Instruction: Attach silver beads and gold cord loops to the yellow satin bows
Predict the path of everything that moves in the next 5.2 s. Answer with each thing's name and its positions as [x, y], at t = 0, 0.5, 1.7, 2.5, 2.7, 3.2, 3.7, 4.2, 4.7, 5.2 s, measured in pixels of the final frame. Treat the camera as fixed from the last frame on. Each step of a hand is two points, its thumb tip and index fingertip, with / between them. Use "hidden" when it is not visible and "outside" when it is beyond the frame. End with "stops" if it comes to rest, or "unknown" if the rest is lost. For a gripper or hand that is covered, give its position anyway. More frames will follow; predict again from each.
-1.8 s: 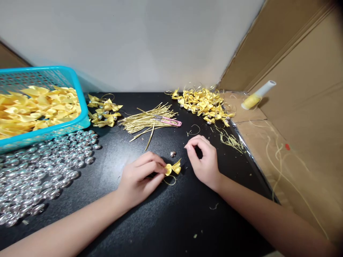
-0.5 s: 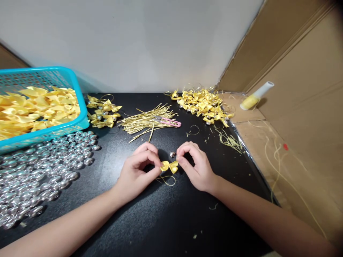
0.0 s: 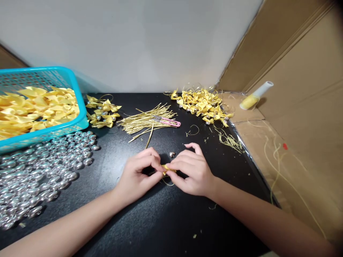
yellow satin bow: [166, 169] [170, 168] [172, 160] [168, 152] [168, 150] [167, 149] [167, 149] [169, 150] [168, 149] [166, 147]
pink thread snips: [167, 121] [167, 121] [167, 121] [179, 135] [176, 156] [178, 156] stops
left hand: [164, 167]/[163, 175] [164, 166]/[162, 175] [168, 166]/[166, 161] [165, 157]/[163, 154] [165, 156]/[163, 154] [164, 156]/[163, 152] [164, 156]/[163, 153] [165, 158]/[164, 155] [165, 156]/[164, 154] [164, 154]/[163, 152]
right hand: [169, 169]/[169, 171] [177, 161]/[176, 165] [175, 132]/[175, 127] [183, 138]/[178, 134] [183, 163]/[176, 154] [185, 160]/[179, 153] stops

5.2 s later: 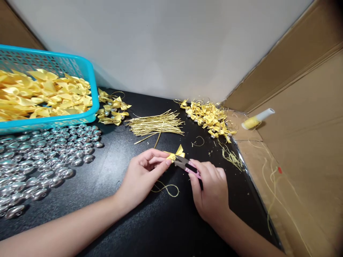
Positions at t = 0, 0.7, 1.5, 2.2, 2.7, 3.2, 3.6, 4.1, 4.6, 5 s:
yellow satin bow: [175, 155] [177, 156] [177, 157] [178, 160] [181, 166] [181, 171] [181, 174] [182, 180] [181, 178] [179, 178]
pink thread snips: [187, 166] [184, 165] [184, 165] [202, 158] [195, 172] [201, 162] [201, 162] [200, 165] [199, 162] [193, 164]
left hand: [172, 162]/[171, 159] [174, 164]/[169, 161] [173, 163]/[166, 158] [173, 163]/[166, 155] [175, 169]/[175, 167] [178, 174]/[182, 167] [181, 180]/[186, 172] [183, 185]/[191, 164] [182, 184]/[191, 170] [182, 181]/[188, 176]
right hand: [192, 172]/[188, 163] [190, 169]/[184, 163] [190, 170]/[184, 165] [204, 166]/[198, 158] [182, 173]/[185, 174] [187, 168]/[187, 178] [188, 168]/[192, 180] [188, 172]/[182, 178] [186, 169]/[184, 169] [182, 169]/[183, 172]

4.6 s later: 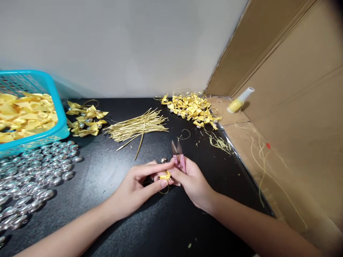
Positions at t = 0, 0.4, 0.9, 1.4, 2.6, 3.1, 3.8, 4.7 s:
yellow satin bow: [166, 176] [165, 175] [155, 167] [159, 167] [159, 166] [162, 166] [168, 176] [171, 173]
pink thread snips: [179, 156] [175, 160] [175, 168] [173, 167] [177, 165] [183, 162] [201, 163] [207, 164]
left hand: [168, 181]/[176, 165] [168, 178]/[175, 172] [160, 170]/[162, 162] [160, 169]/[165, 162] [159, 169]/[162, 162] [159, 167]/[163, 161] [169, 186]/[172, 163] [168, 172]/[167, 177]
right hand: [167, 166]/[169, 166] [166, 166]/[169, 168] [176, 171]/[175, 168] [175, 170]/[176, 166] [180, 164]/[180, 165] [186, 162]/[184, 165] [174, 170]/[189, 172] [178, 169]/[195, 173]

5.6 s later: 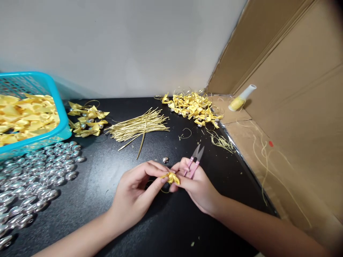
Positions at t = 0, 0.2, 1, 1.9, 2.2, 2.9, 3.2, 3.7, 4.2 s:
yellow satin bow: [172, 178] [169, 176] [169, 179] [168, 178] [168, 178] [159, 159] [137, 145] [141, 141] [140, 142]
pink thread snips: [193, 163] [190, 160] [182, 171] [182, 172] [182, 172] [192, 141] [194, 140] [186, 150] [202, 147]
thin gold cord: [165, 190] [165, 190] [165, 190] [165, 190] [165, 190] [165, 190] [165, 190] [165, 190] [147, 202]
left hand: [166, 179]/[170, 182] [162, 176]/[166, 179] [162, 177]/[164, 181] [163, 175]/[164, 179] [163, 175]/[164, 178] [152, 160]/[150, 160] [135, 144]/[133, 138] [142, 140]/[142, 134] [136, 138]/[136, 130]
right hand: [173, 173]/[186, 173] [185, 162]/[186, 168] [180, 173]/[184, 179] [179, 176]/[182, 178] [180, 175]/[183, 178] [192, 144]/[191, 141] [193, 141]/[193, 137] [179, 153]/[177, 150] [148, 176]/[152, 180]

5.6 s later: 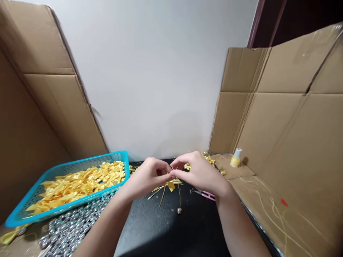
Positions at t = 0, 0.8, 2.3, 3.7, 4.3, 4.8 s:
yellow satin bow: [171, 183] [170, 158] [166, 159] [170, 161] stops
thin gold cord: [179, 193] [195, 169] [174, 189] [195, 207] [192, 208] [190, 208]
left hand: [177, 177]/[169, 185] [167, 158]/[168, 151] [168, 160]/[165, 168] [174, 162]/[166, 165] stops
right hand: [174, 172]/[170, 173] [196, 144]/[192, 146] [175, 170]/[165, 175] [178, 164]/[186, 174] [178, 165]/[181, 178] [179, 165]/[184, 178]

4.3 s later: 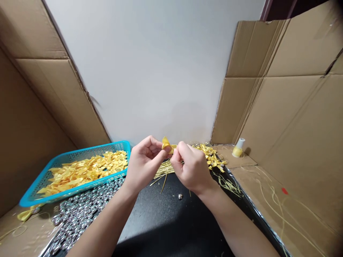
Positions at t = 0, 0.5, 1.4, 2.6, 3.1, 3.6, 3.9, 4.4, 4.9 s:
thin gold cord: [190, 193] [189, 192] [189, 192] [189, 193] [189, 193] [188, 193] [188, 195] [187, 200] [171, 179]
left hand: [172, 148]/[163, 152] [172, 147]/[163, 153] [171, 148]/[164, 153] [171, 149]/[165, 154] [171, 149]/[164, 154] [170, 150]/[166, 154] [169, 152]/[166, 157] [167, 150]/[156, 144] [165, 152]/[165, 145]
right hand: [177, 151]/[179, 164] [178, 152]/[182, 165] [177, 152]/[183, 164] [176, 152]/[182, 164] [177, 152]/[183, 165] [177, 149]/[179, 163] [175, 152]/[174, 164] [177, 155]/[174, 162] [174, 154]/[169, 161]

